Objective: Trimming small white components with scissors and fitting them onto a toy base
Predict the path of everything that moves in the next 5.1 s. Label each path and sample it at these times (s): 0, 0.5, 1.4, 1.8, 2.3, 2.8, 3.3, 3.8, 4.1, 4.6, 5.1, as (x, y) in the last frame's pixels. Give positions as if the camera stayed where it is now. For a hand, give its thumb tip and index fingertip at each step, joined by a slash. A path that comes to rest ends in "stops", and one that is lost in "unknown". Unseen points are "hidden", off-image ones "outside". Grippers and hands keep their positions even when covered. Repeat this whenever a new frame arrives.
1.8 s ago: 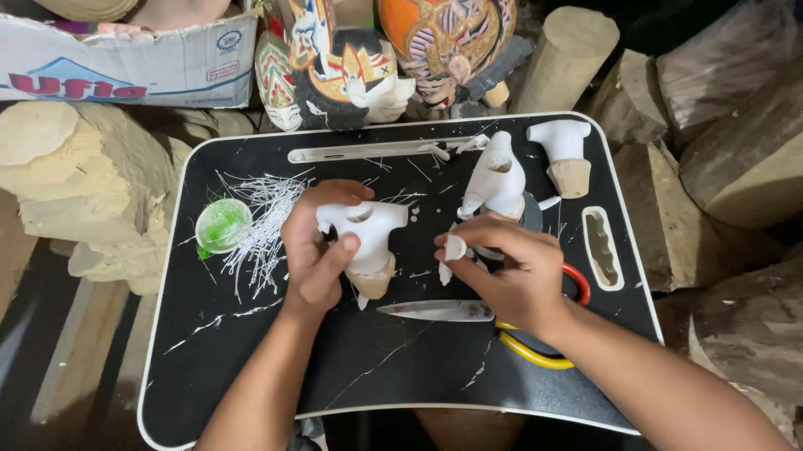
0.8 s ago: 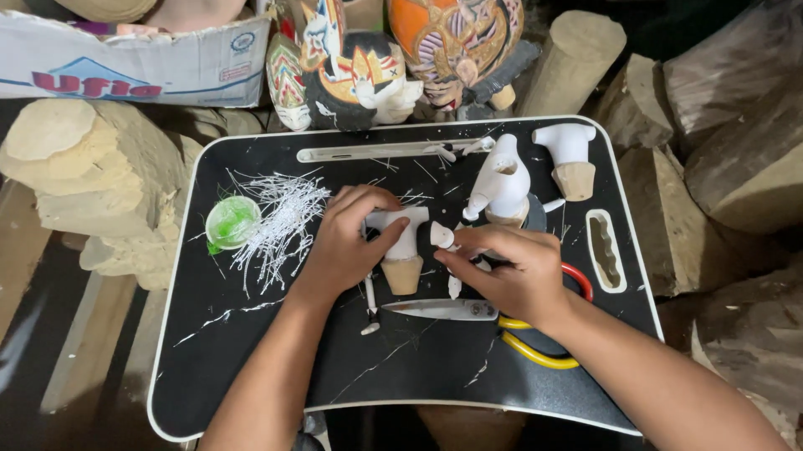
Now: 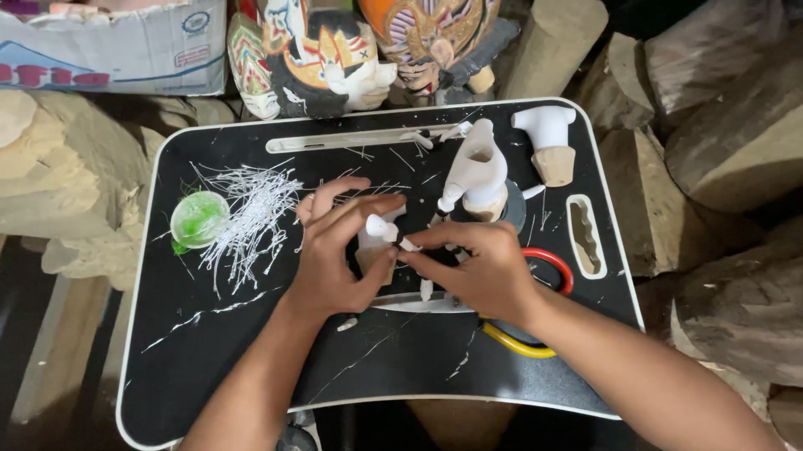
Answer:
small white jointed puppet arm: (399, 238) (397, 242) (390, 241) (389, 240) (389, 241) (391, 241) (390, 241) (391, 245) (390, 243) (372, 231) (389, 231)
short green thread: hidden hidden hidden (394, 331) (394, 331) hidden hidden hidden hidden (404, 261) (420, 245)
left hand: (393, 247)/(404, 209) (403, 248)/(391, 237) (396, 240)/(387, 233) (398, 244)/(388, 230) (395, 246)/(388, 228) (395, 244)/(389, 228) (396, 244)/(390, 226) (401, 251)/(396, 236) (399, 246)/(395, 238) (384, 231)/(378, 236) (404, 244)/(393, 227)
right hand: (408, 251)/(409, 235) (408, 257)/(408, 240) (396, 335)/(410, 334) (421, 330)/(429, 325) (423, 336)/(431, 334) (416, 311)/(431, 314) (423, 311)/(435, 310) (408, 309)/(413, 298) (412, 299)/(416, 298) (416, 264)/(407, 259) (436, 236)/(431, 229)

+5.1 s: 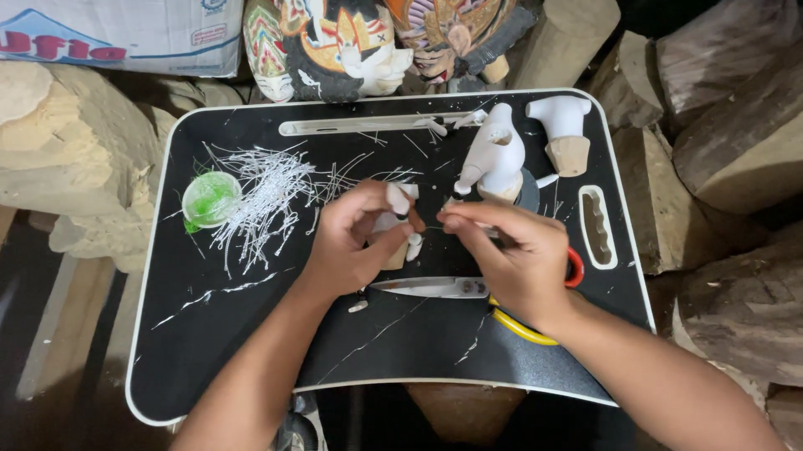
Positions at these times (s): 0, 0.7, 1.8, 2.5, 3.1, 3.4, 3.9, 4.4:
small white jointed puppet arm: (403, 214) (402, 227) (399, 228) (404, 230) stops
short green thread: (435, 227) (426, 223) (424, 236) (428, 242) stops
left hand: (417, 228)/(406, 210) (424, 234)/(411, 216) (421, 233)/(405, 217) (423, 238)/(409, 222) stops
right hand: (450, 219)/(446, 211) (435, 222)/(433, 218) (431, 240)/(432, 237) (433, 251)/(436, 249) (426, 253)/(425, 228) (433, 234)/(427, 228) (434, 240)/(436, 232) (437, 241)/(437, 233)

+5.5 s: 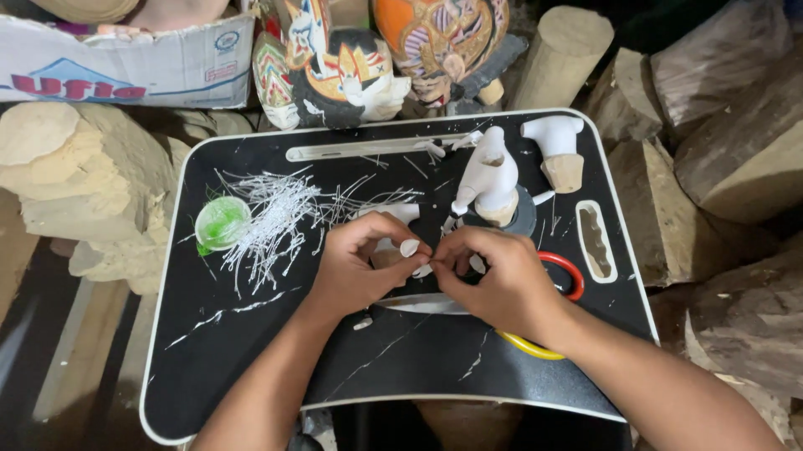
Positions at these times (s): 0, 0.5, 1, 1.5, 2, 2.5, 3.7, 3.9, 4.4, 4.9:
small white jointed puppet arm: (413, 253) (415, 258) (417, 262) (412, 256) (415, 255) (411, 254) (406, 252) (406, 245) (433, 252) (443, 254)
short green thread: (432, 259) (433, 262) (433, 265) hidden hidden hidden hidden (438, 240) (462, 233) (466, 243)
left hand: (429, 261)/(414, 250) (430, 261)/(416, 251) (427, 260)/(415, 254) (426, 258)/(412, 251) (426, 257)/(411, 251) (425, 258)/(409, 249) (428, 262)/(413, 247) (421, 256)/(410, 237) (434, 264)/(429, 234) (439, 264)/(444, 244)
right hand: (437, 270)/(435, 257) (437, 273)/(440, 261) (437, 276)/(438, 263) (431, 265)/(430, 259) (429, 271)/(426, 266) (434, 263)/(424, 256) (439, 264)/(429, 262) (445, 250)/(444, 237) (467, 234)/(469, 232) (469, 239)/(475, 245)

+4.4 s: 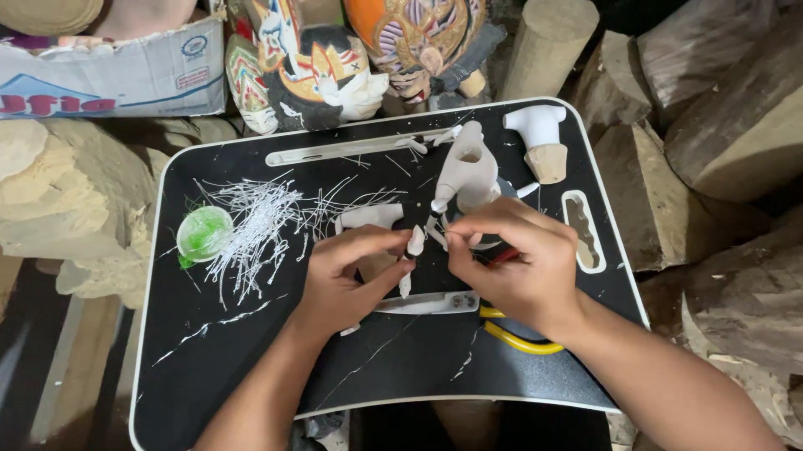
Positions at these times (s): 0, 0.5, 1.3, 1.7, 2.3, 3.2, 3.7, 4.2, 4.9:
left hand: (415, 265)/(407, 235) (420, 264)/(422, 245) (420, 266)/(424, 248) (415, 260)/(418, 243) (413, 261)/(416, 245) (411, 256)/(413, 233) (410, 255)/(410, 229) (419, 261)/(421, 235) (418, 271)/(418, 247)
right hand: (445, 233)/(445, 232) (447, 238)/(451, 245) (443, 245)/(445, 249) (440, 242)/(431, 239) (432, 271)/(433, 229) (446, 244)/(439, 235) (442, 246)/(436, 229) (441, 248)/(434, 242) (437, 258)/(431, 232)

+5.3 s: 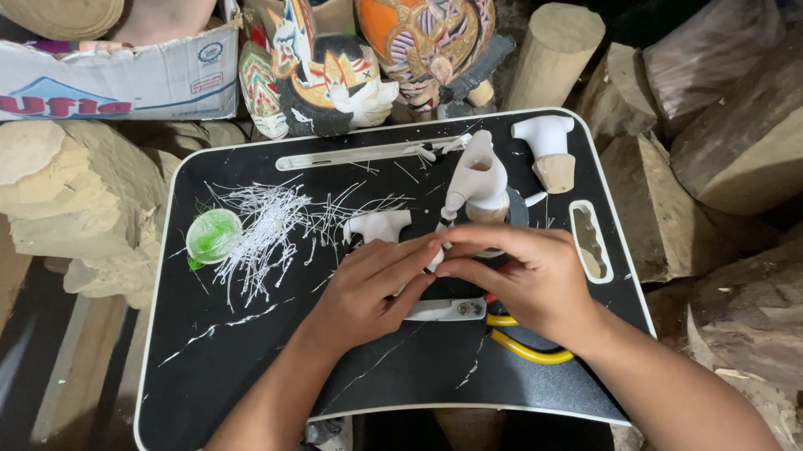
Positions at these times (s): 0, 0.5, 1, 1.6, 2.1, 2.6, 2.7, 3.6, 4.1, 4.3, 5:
white puppet torso with two dangling arms: (481, 178) (481, 178) (481, 178) (482, 176) (481, 169) (489, 168) (488, 168) (495, 165) stops
left hand: (431, 274)/(440, 246) (431, 271)/(433, 240) (433, 269)/(436, 230) (433, 268)/(436, 231) stops
right hand: (443, 269)/(445, 235) (582, 165)/(549, 159) (534, 186)/(521, 177) (501, 259)/(503, 179) (485, 253)/(506, 181) (467, 252)/(510, 183) (471, 258)/(504, 180) (519, 224)/(509, 198) (536, 247)/(519, 221) (535, 252)/(517, 227) (532, 257)/(511, 224)

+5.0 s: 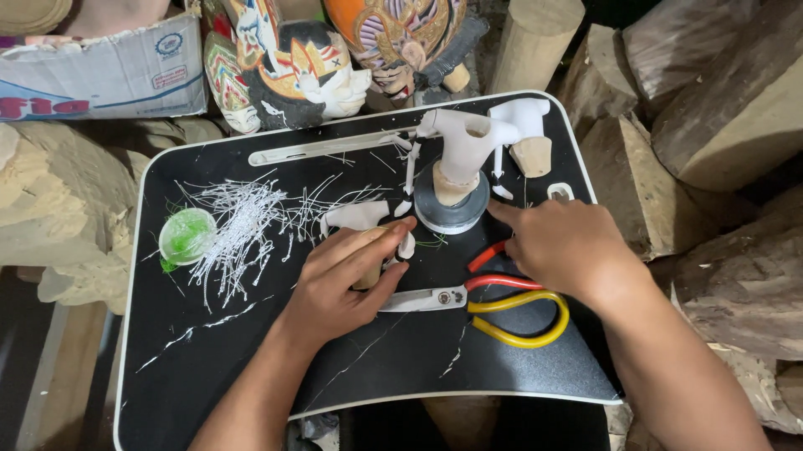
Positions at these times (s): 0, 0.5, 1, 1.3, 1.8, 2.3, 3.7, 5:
right hand: (511, 243)/(490, 211) (507, 242)/(490, 206) (501, 240)/(484, 198) (504, 244)/(485, 208) (507, 255)/(485, 228) (505, 261)/(477, 239) (475, 271)/(440, 256) (500, 243)/(478, 188)

